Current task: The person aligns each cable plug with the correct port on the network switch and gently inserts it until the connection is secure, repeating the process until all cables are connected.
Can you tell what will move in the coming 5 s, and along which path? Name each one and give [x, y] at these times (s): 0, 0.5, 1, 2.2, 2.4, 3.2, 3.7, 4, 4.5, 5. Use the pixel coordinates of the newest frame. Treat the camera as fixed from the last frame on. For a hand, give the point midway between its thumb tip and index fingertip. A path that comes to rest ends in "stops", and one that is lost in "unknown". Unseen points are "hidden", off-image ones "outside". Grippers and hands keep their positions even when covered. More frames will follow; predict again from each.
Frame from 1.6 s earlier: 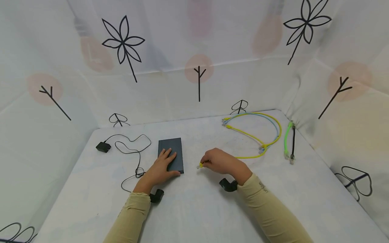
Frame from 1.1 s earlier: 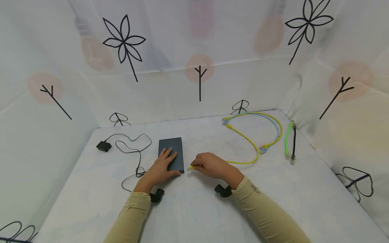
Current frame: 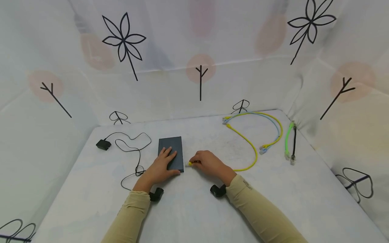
yellow ethernet cable: [244, 170] [241, 168] [239, 168] [234, 168] [233, 167] [235, 169] [238, 170] [233, 173] stops
right hand: [196, 165] [194, 164] [192, 164] [191, 163] [191, 163] [191, 163] [192, 163] [196, 160] [208, 153] [221, 145]

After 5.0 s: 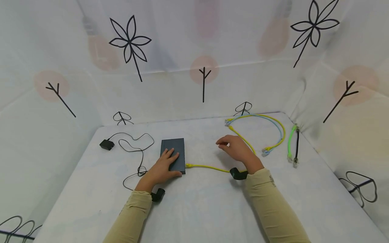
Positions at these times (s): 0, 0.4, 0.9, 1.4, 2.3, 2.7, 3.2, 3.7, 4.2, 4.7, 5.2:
right hand: [224, 146] [235, 142] [250, 139] [262, 139] [274, 144] [275, 146] [274, 145] [269, 136] [263, 134] [252, 134] [242, 137]

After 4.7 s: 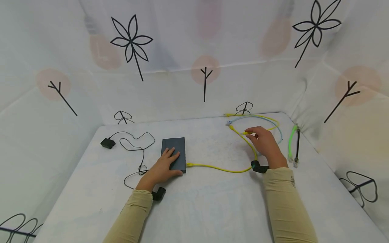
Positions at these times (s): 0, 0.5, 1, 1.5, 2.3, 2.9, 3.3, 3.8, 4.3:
yellow ethernet cable: [275, 122] [272, 124] [266, 126] [258, 125] [248, 130] [245, 132] [242, 134] stops
right hand: [253, 134] [243, 137] [234, 141] [227, 144] [215, 152] [208, 156] [205, 159] [202, 160] [200, 161]

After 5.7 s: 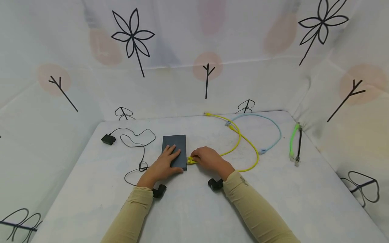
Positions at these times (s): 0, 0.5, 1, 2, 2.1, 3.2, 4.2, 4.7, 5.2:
right hand: [197, 159] [197, 159] [196, 159] [198, 160] [201, 160] [222, 152] [245, 145] [255, 143] [264, 144]

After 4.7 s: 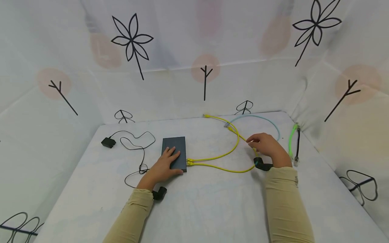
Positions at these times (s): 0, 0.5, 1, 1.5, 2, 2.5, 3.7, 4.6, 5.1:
light blue ethernet cable: [268, 119] [268, 119] [268, 119] [268, 120] [270, 121] [288, 122] [275, 131] [261, 131] [255, 131]
right hand: [254, 143] [263, 144] [268, 147] [271, 152] [268, 152] [268, 145] [244, 139] [232, 141] [225, 142]

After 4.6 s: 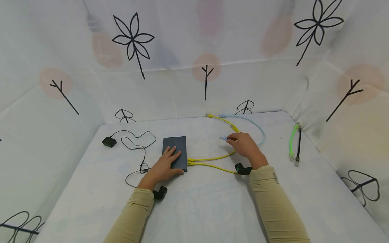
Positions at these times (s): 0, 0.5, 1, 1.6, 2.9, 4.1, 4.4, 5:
light blue ethernet cable: [263, 131] [256, 131] [254, 131] [251, 132] [244, 135] [240, 135] stops
right hand: [233, 140] [226, 142] [221, 145] [215, 148] [203, 155] [199, 156] stops

